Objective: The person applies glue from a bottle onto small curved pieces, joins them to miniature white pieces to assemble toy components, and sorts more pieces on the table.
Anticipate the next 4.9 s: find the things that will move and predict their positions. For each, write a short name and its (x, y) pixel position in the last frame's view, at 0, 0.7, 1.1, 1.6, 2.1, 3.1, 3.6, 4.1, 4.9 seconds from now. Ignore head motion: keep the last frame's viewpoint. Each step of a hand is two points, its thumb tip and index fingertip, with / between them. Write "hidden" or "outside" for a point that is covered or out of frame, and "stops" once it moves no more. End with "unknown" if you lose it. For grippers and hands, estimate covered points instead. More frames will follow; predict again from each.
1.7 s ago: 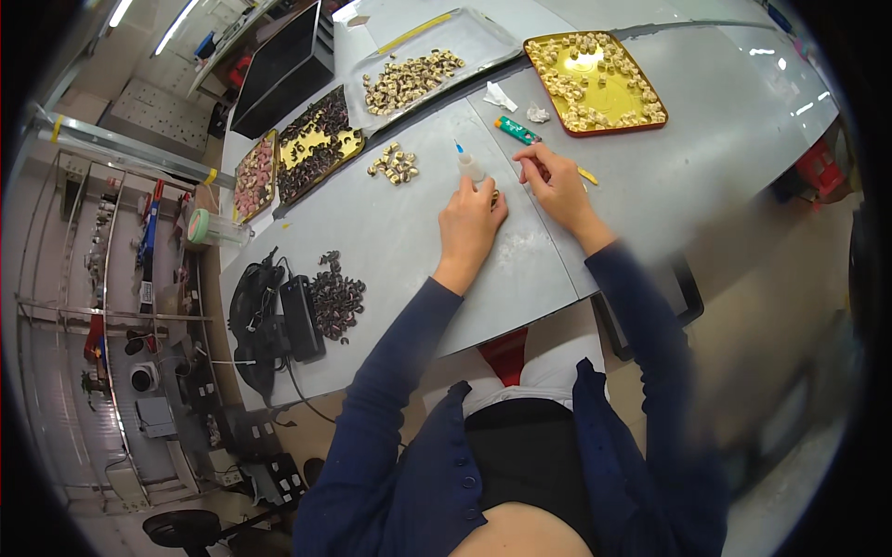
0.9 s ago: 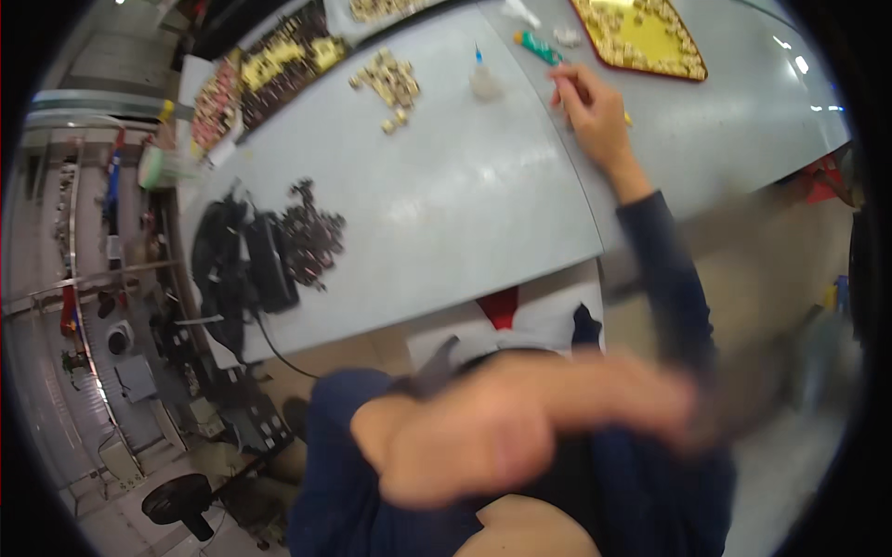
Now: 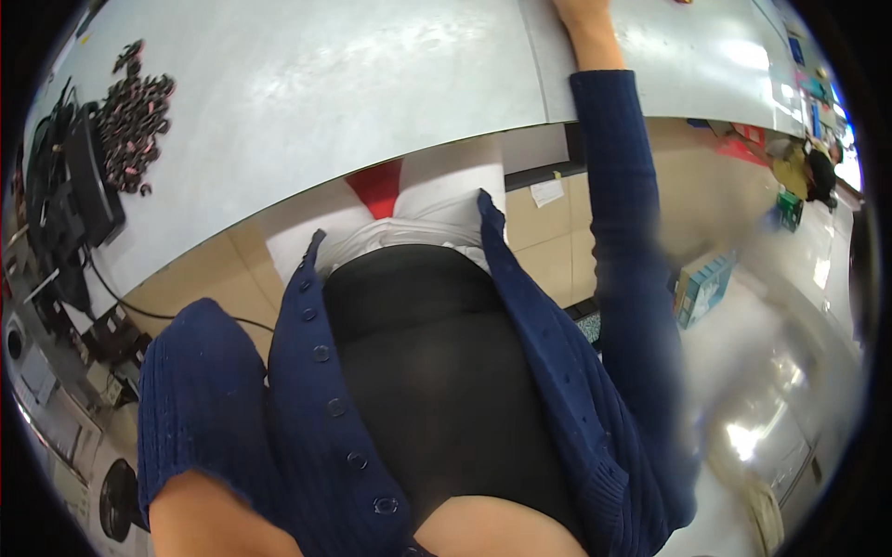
left hand: (518, 344)/(628, 294) (431, 410)/(550, 305) outside/(684, 416) unknown

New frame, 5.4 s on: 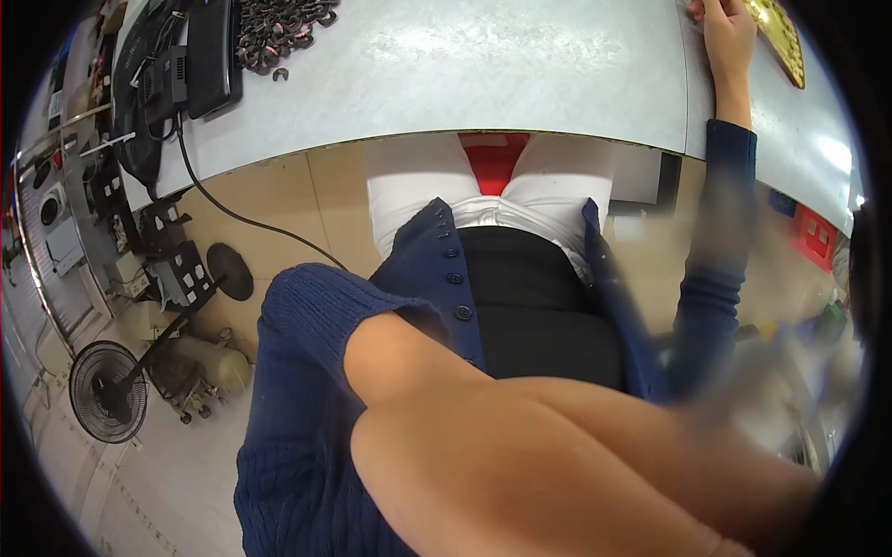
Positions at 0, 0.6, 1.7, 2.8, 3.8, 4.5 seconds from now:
left hand: (651, 524)/(730, 395) (665, 515)/(724, 402) (666, 509)/(702, 427) unknown

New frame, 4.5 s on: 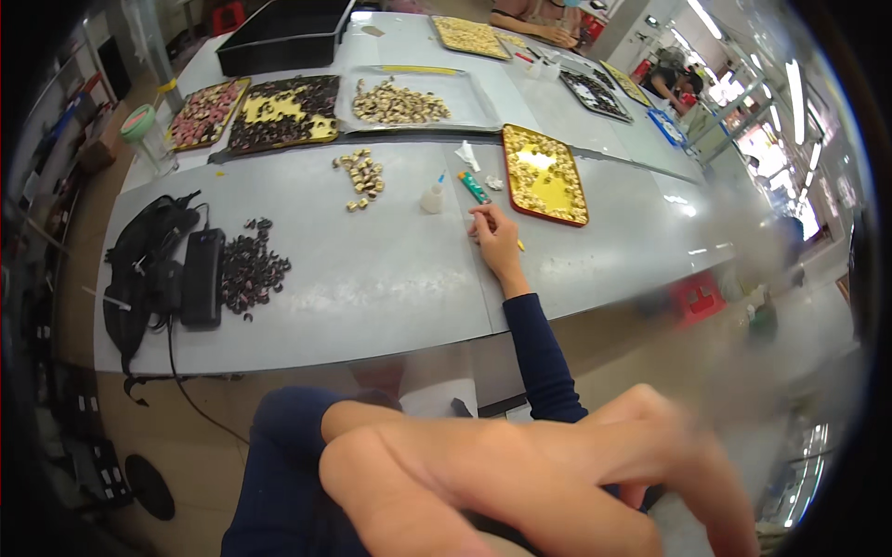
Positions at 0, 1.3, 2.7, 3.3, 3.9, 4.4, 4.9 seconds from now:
handful of black curved pieces: (256, 263) (256, 263) (256, 263) (267, 246) (270, 230) (313, 188) hidden
left hand: (427, 494)/(423, 532) (401, 321)/(611, 426) (406, 321)/(526, 489) (283, 252)/(265, 234) (275, 223)/(264, 229) (310, 170)/(308, 196) (315, 138)/(327, 167)
right hand: (477, 214)/(471, 214) (485, 214)/(479, 214) (486, 212)/(479, 210) (485, 217)/(478, 215) (479, 216)/(473, 214) (497, 220)/(490, 214) (401, 353)/(402, 339)

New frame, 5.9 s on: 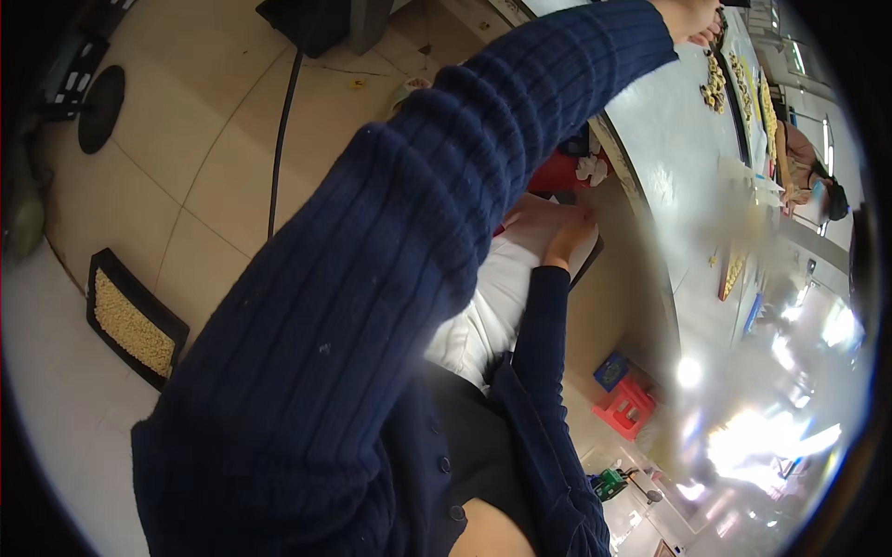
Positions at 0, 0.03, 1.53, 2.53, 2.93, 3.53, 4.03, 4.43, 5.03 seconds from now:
handful of black curved pieces: hidden hidden hidden (723, 135) (727, 184) (710, 130) (700, 125) (701, 128) (700, 134)
black and pink curved piece: hidden hidden hidden hidden (732, 184) (709, 153) (693, 171) (703, 161) (703, 161)
left hand: outside/(712, 17) outside/(714, 22) outside (745, 134)/(723, 138) (736, 173)/(721, 178) (726, 117)/(711, 136) (718, 112)/(715, 129) (717, 105)/(722, 131) (717, 101)/(723, 138)
right hand: (579, 200)/(578, 193) (578, 202)/(575, 197) (539, 179)/(540, 173) (552, 246)/(564, 234) (736, 198)/(742, 189) (706, 164)/(712, 155) (692, 177)/(698, 170) (701, 176)/(719, 162) (692, 179)/(709, 164)

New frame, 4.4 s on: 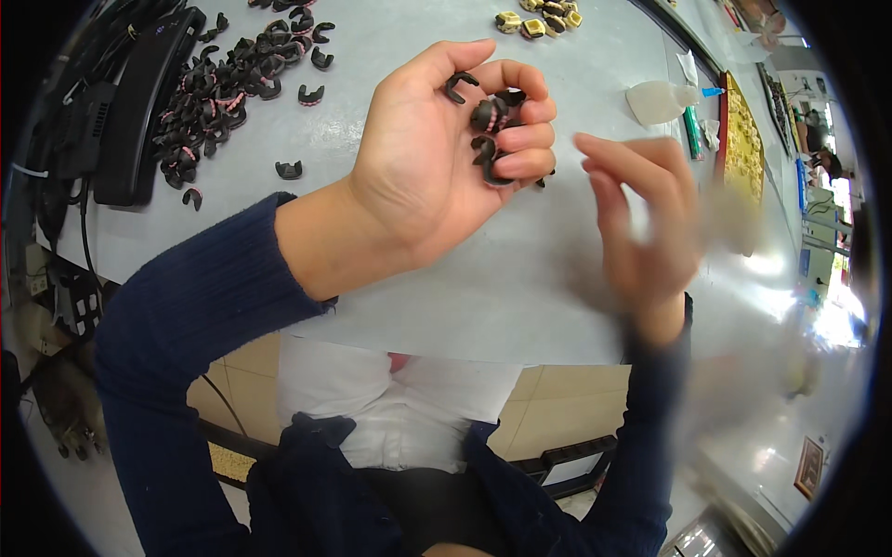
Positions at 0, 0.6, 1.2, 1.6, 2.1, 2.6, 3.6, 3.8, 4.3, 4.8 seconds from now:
handful of black curved pieces: (489, 123) (512, 119) (498, 90) (490, 75) (496, 84) (503, 95) (510, 106) (511, 106) (516, 92) (508, 93)
black and pink curved piece: hidden (533, 190) (494, 192) (500, 196) (506, 200) (498, 217) stops
left hand: (490, 43)/(531, 89) (485, 35)/(571, 77) (470, 24)/(558, 48) (460, 11)/(544, 36) (467, 16)/(555, 45) (473, 24)/(564, 53) (480, 33)/(571, 65) (480, 33)/(571, 65) (488, 35)/(566, 57) (485, 68)/(577, 143)
right hand: (566, 185)/(575, 146) (548, 209)/(544, 181) (532, 233)/(495, 210) (530, 221)/(491, 195) (528, 231)/(523, 215) (526, 246)/(500, 218) (506, 288)/(452, 254) (503, 286)/(451, 249) (494, 259)/(477, 260) (488, 244)/(514, 265)

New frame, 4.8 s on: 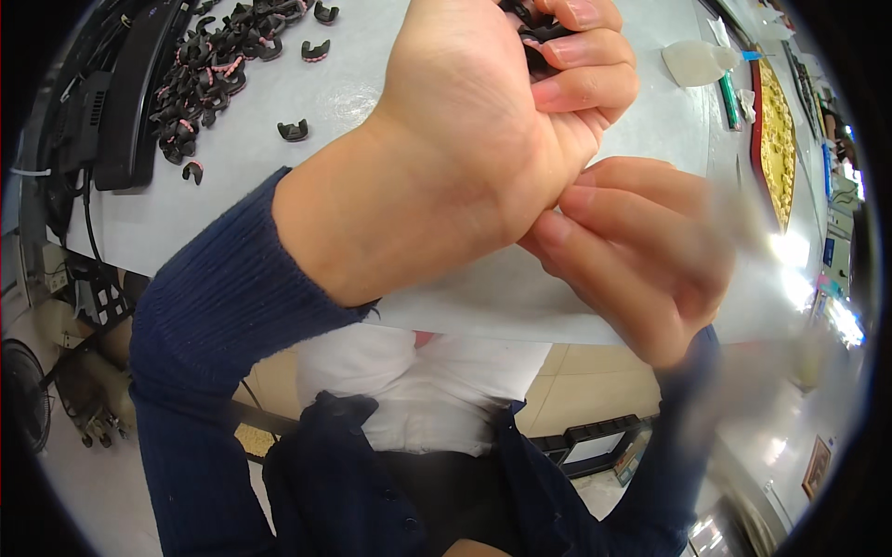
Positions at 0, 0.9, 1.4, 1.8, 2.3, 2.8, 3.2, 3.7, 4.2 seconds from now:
handful of black curved pieces: (537, 31) (561, 44) (561, 66) (524, 32) (558, 50) (533, 37) (534, 36) (568, 71) (527, 25)
black and pink curved piece: hidden hidden (624, 78) (618, 86) (617, 101) stops
black and pink curved piece: hidden hidden hidden hidden (570, 83) (610, 100) (602, 120) (592, 144) (583, 164)
black and pink curved piece: hidden hidden (579, 97) (546, 57) (553, 96) (529, 80) (531, 79) (560, 136) (623, 91)
black and pink curved piece: hidden hidden hidden hidden hidden (565, 57) (563, 59) (589, 98) (565, 49)
left hand: (507, 6)/(621, 87) outside/(651, 24) outside/(648, 34) outside outside/(649, 10) outside outside (565, 13)/(643, 49) outside
right hand: (520, 207)/(554, 228) (763, 159)/(752, 104) (627, 99)/(640, 61) (622, 101)/(631, 78) (592, 116)/(607, 83) (624, 127)/(639, 119) (594, 178)/(618, 176) (581, 143)/(592, 126) (640, 102)/(642, 87)

